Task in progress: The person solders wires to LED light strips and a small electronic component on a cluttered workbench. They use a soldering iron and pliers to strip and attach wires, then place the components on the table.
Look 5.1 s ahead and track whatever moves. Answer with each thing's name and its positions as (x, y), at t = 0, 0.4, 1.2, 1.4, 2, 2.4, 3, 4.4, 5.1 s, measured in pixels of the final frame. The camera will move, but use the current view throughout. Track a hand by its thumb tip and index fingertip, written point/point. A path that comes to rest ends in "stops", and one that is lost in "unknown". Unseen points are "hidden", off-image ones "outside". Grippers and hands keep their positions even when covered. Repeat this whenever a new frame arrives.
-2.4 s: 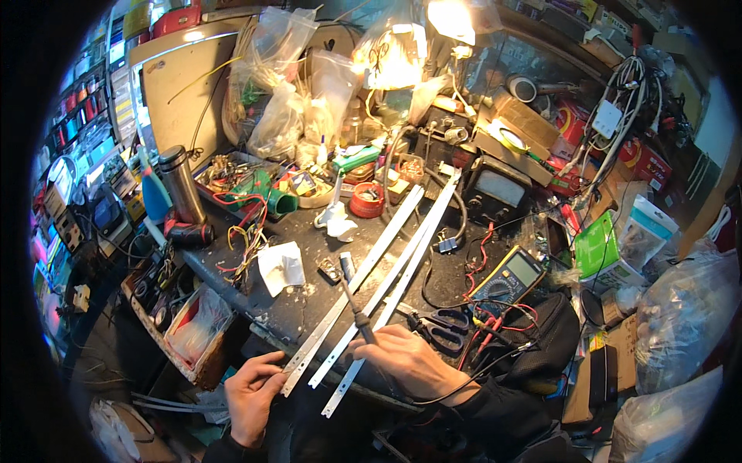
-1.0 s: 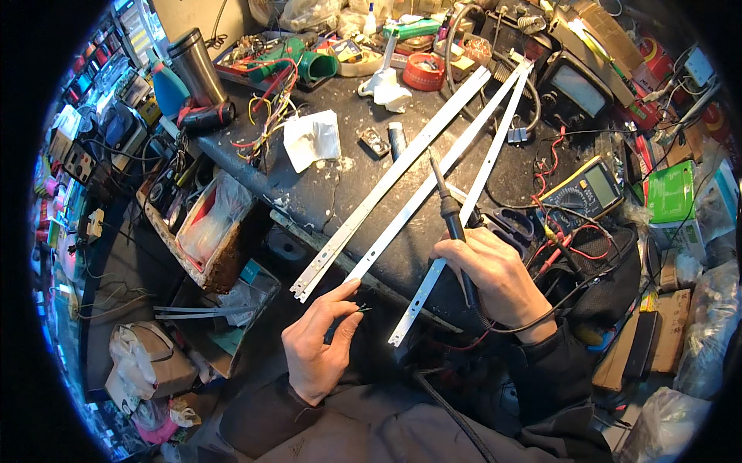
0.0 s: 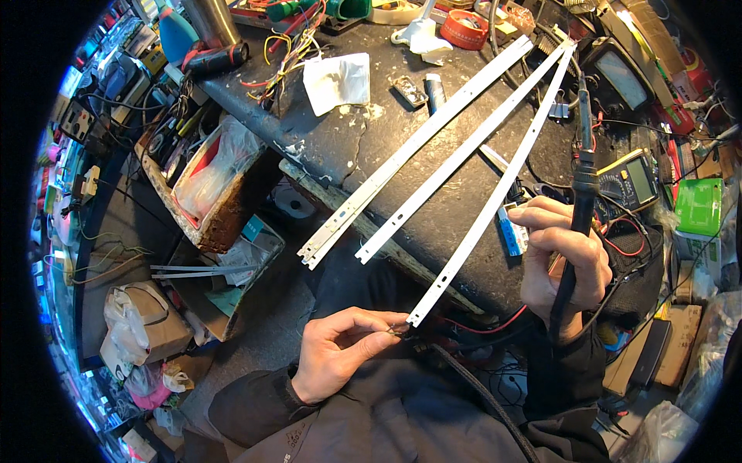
black soldering iron: (583, 197) (583, 196) (583, 199) (580, 200) (548, 207) (540, 202) (533, 197) (463, 208) (459, 207)
white LED strip: (501, 191) (500, 191) (505, 184) (508, 173) stops
white LED strip: (461, 155) (461, 155) (461, 155) (461, 155) (484, 134) (485, 131) (474, 141) (483, 151) (481, 150)
small component with short wires: (398, 330) (400, 332) (405, 337) (374, 308) (380, 266) (374, 266) (385, 277) (369, 290) (361, 294)
left hand: (388, 337)/(392, 329) (389, 339)/(393, 331) (395, 345)/(395, 338) (371, 322)/(367, 315) (373, 275)/(369, 263) (370, 276)/(371, 264) (381, 287)/(376, 273) (366, 297)/(368, 290) (358, 299)/(359, 293)
right hand: (529, 223)/(539, 234) (524, 224)/(539, 234) (525, 227)/(541, 239) (524, 229)/(540, 241) (510, 255)/(511, 240) (503, 247)/(514, 248) (507, 240)/(509, 237) (461, 261)/(442, 249) (460, 263)/(441, 244)

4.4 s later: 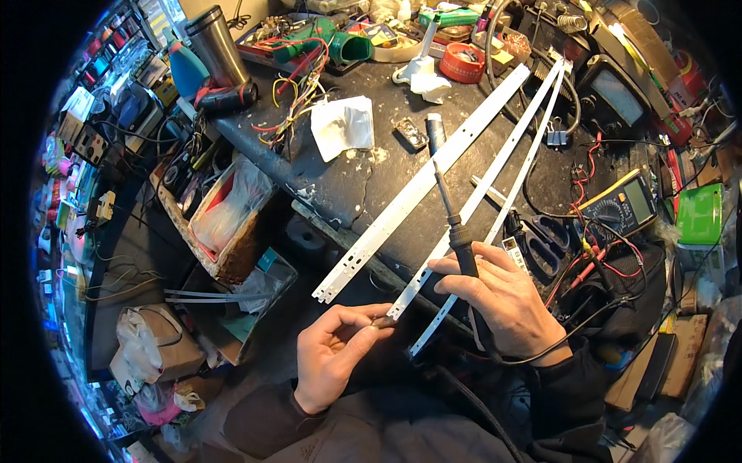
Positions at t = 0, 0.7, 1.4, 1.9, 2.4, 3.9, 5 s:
black soldering iron: (463, 245) (459, 245) (459, 245) (489, 258) (503, 248) (534, 266) (541, 273)
white LED strip: (506, 211) (506, 211) (506, 211) (509, 212) (491, 180) (499, 187) (496, 185)
small component with short wires: (378, 322) (370, 326) (382, 329) (420, 351) (414, 293) (419, 317) (416, 314)
left hand: (375, 328)/(377, 322) (367, 330)/(369, 325) (374, 335)/(376, 332) (412, 357)/(419, 348) (412, 304)/(415, 292) (412, 330)/(411, 318) (413, 322)/(410, 321)
right hand: (462, 294)/(444, 284) (462, 297)/(443, 280) (459, 300)/(444, 284) (472, 309)/(469, 295) (483, 297)/(477, 282) (497, 310)/(499, 289) (522, 352)/(550, 283)

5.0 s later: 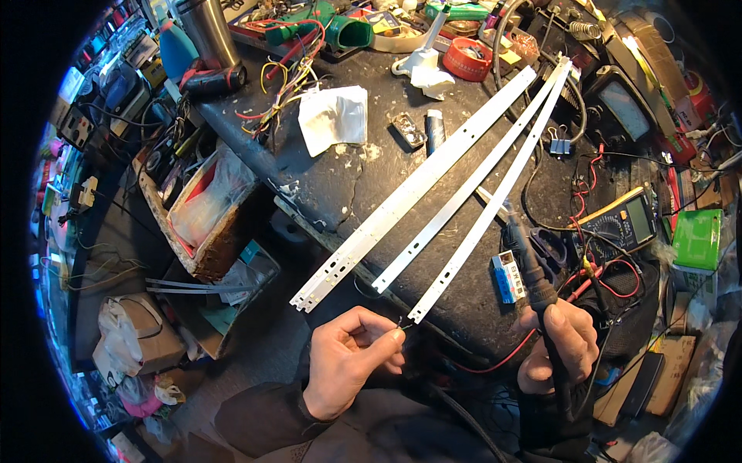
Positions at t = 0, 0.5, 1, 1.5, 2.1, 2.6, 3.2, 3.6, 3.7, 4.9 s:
black soldering iron: (541, 296) (539, 317) (519, 316) (523, 311) (527, 324) (519, 334) (519, 331) (522, 324) (521, 322) (505, 346)
white LED strip: (501, 194) (501, 194) (501, 194) (501, 194) (501, 194) (515, 179) (511, 183) (506, 188) (505, 189) hidden
right hand: (514, 376)/(551, 309) (542, 384)/(559, 329) (513, 349)/(534, 326) (513, 344)/(537, 324) (515, 345)/(553, 330) (513, 345)/(533, 330) (515, 349)/(535, 329) (502, 338)/(536, 323) (501, 338)/(537, 322) (496, 358)/(516, 343)

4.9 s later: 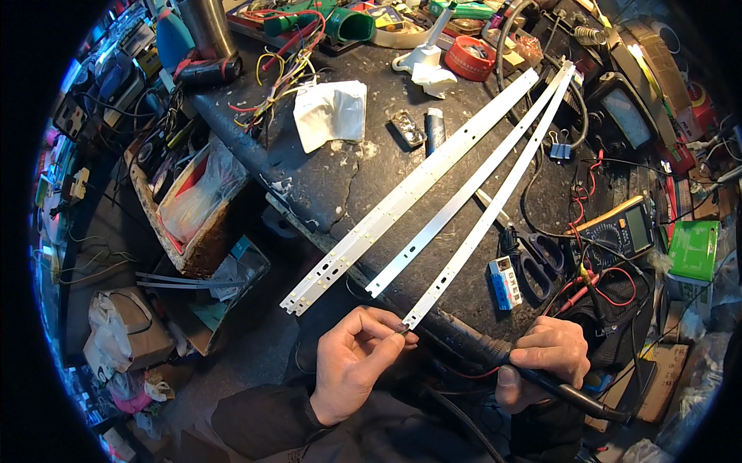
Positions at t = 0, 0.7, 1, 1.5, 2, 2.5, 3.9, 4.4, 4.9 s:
black soldering iron: (501, 354) (499, 355) (498, 356) (498, 356) (498, 357) (497, 357) (547, 330) (556, 312) (497, 356)
right hand: (491, 366)/(512, 352) (490, 368)/(513, 353) (491, 369)/(513, 353) (490, 370)/(512, 352) (492, 369)/(513, 354) (491, 370)/(512, 353) (535, 343)/(561, 330) (546, 311)/(568, 302) (490, 372)/(517, 356)

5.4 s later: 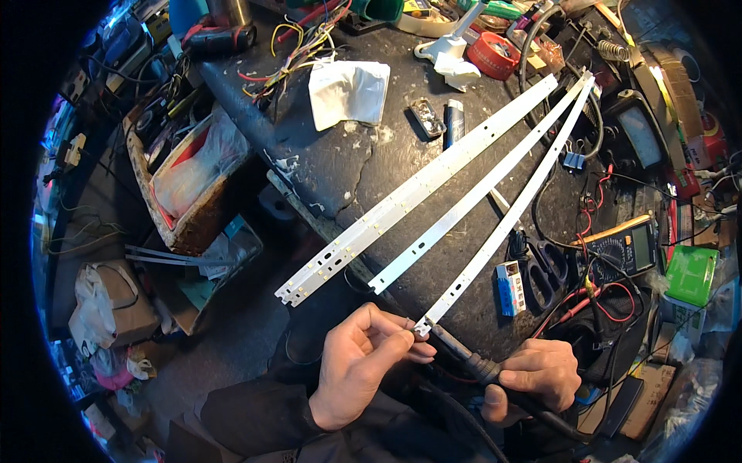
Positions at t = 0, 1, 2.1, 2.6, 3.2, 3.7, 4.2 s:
black soldering iron: (489, 373) (476, 372) (481, 370) (503, 362) (715, 139) (639, 72) (610, 59)
white LED strip: (521, 208) (508, 199) (511, 196) (520, 184) stops
small component with short wires: (416, 332) (403, 318) (401, 318) (378, 330) (388, 371) (341, 348) (336, 347)
left hand: (403, 333)/(403, 334) (396, 320)/(392, 322) (392, 319)/(389, 323) (379, 337)/(379, 338) (386, 377)/(388, 377) (340, 351)/(339, 354) (336, 353)/(338, 355)
right hand: (481, 385)/(504, 374) (464, 384)/(486, 373) (472, 384)/(493, 370) (484, 371)/(518, 358) (718, 127)/(705, 121) (635, 59)/(625, 65) (612, 61)/(605, 62)

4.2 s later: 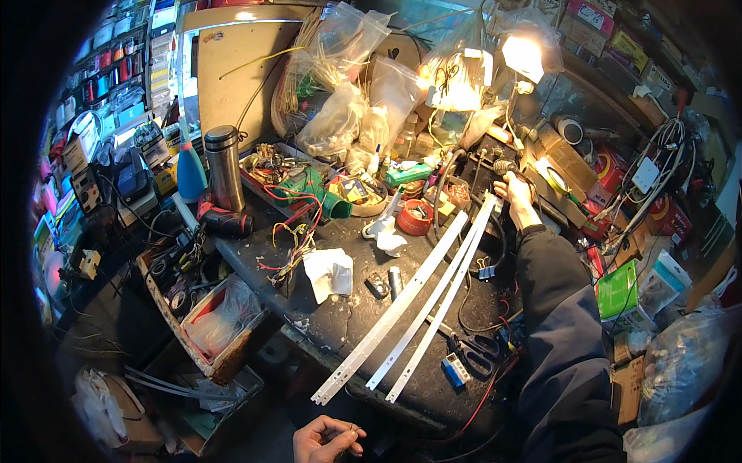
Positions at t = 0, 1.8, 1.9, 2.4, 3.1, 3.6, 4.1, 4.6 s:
small component with short wires: (352, 428) (365, 446) (366, 446) (368, 435) hidden hidden hidden hidden
yellow-handled pliers: hidden hidden hidden (183, 262) (183, 262) (176, 266) (169, 269) (184, 269)
left hand: (354, 432)/(355, 433) (363, 450)/(361, 447) (365, 449)/(364, 446) (365, 438)/(368, 439) (368, 443)/(369, 446) (363, 442)/(364, 445) stops
right hand: (507, 172)/(503, 174) (494, 359)/(489, 341) (493, 358)/(488, 339) (455, 387)/(440, 371) (215, 304)/(210, 295) (199, 268)/(197, 264) (181, 271)/(177, 269) (182, 252)/(176, 252)

